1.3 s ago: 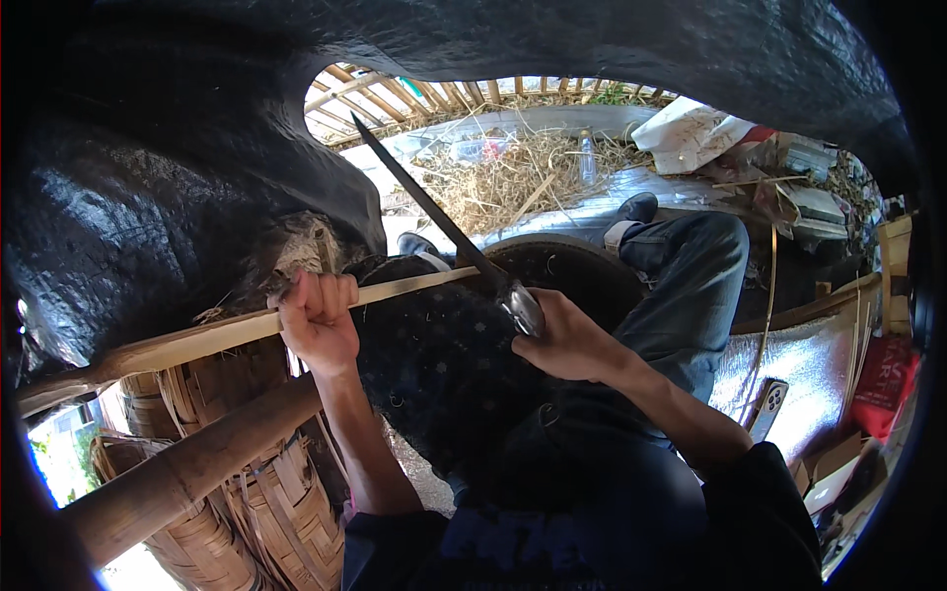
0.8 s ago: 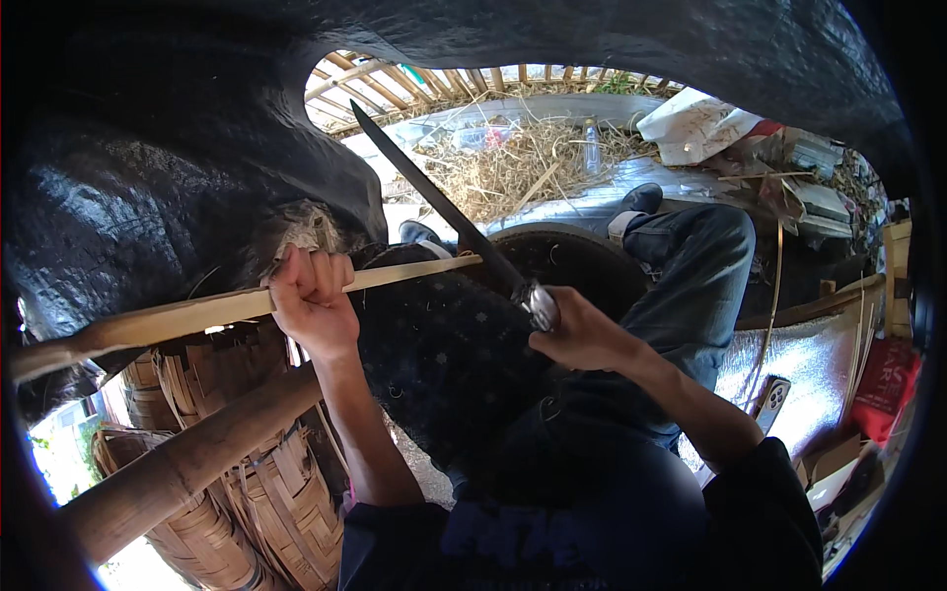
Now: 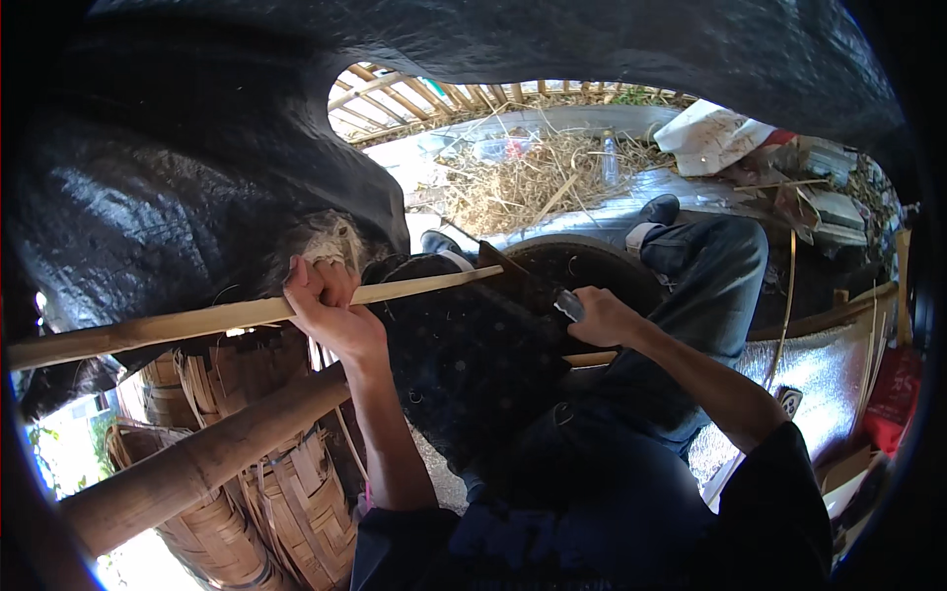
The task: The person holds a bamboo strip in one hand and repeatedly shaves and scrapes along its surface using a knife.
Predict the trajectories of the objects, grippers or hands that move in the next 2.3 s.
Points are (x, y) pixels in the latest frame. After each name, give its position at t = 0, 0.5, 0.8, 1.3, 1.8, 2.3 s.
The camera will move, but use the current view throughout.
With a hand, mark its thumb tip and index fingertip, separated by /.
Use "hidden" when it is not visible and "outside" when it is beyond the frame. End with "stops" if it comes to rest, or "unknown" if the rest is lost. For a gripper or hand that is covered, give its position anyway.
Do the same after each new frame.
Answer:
long pale bamboo strip: (281, 309) (249, 309) (196, 319) (91, 334) (62, 378) (53, 389)
long steel knife: (516, 272) (505, 261) (499, 273) (328, 280) (307, 366) (397, 309)
left hand: (291, 259)/(313, 304) (149, 324)/(182, 307) (54, 370)/(63, 306) unknown
right hand: (574, 325)/(577, 311) (569, 361)/(575, 326) (573, 388)/(575, 341) (514, 414)/(533, 444) (459, 504)/(521, 489) (479, 344)/(543, 383)

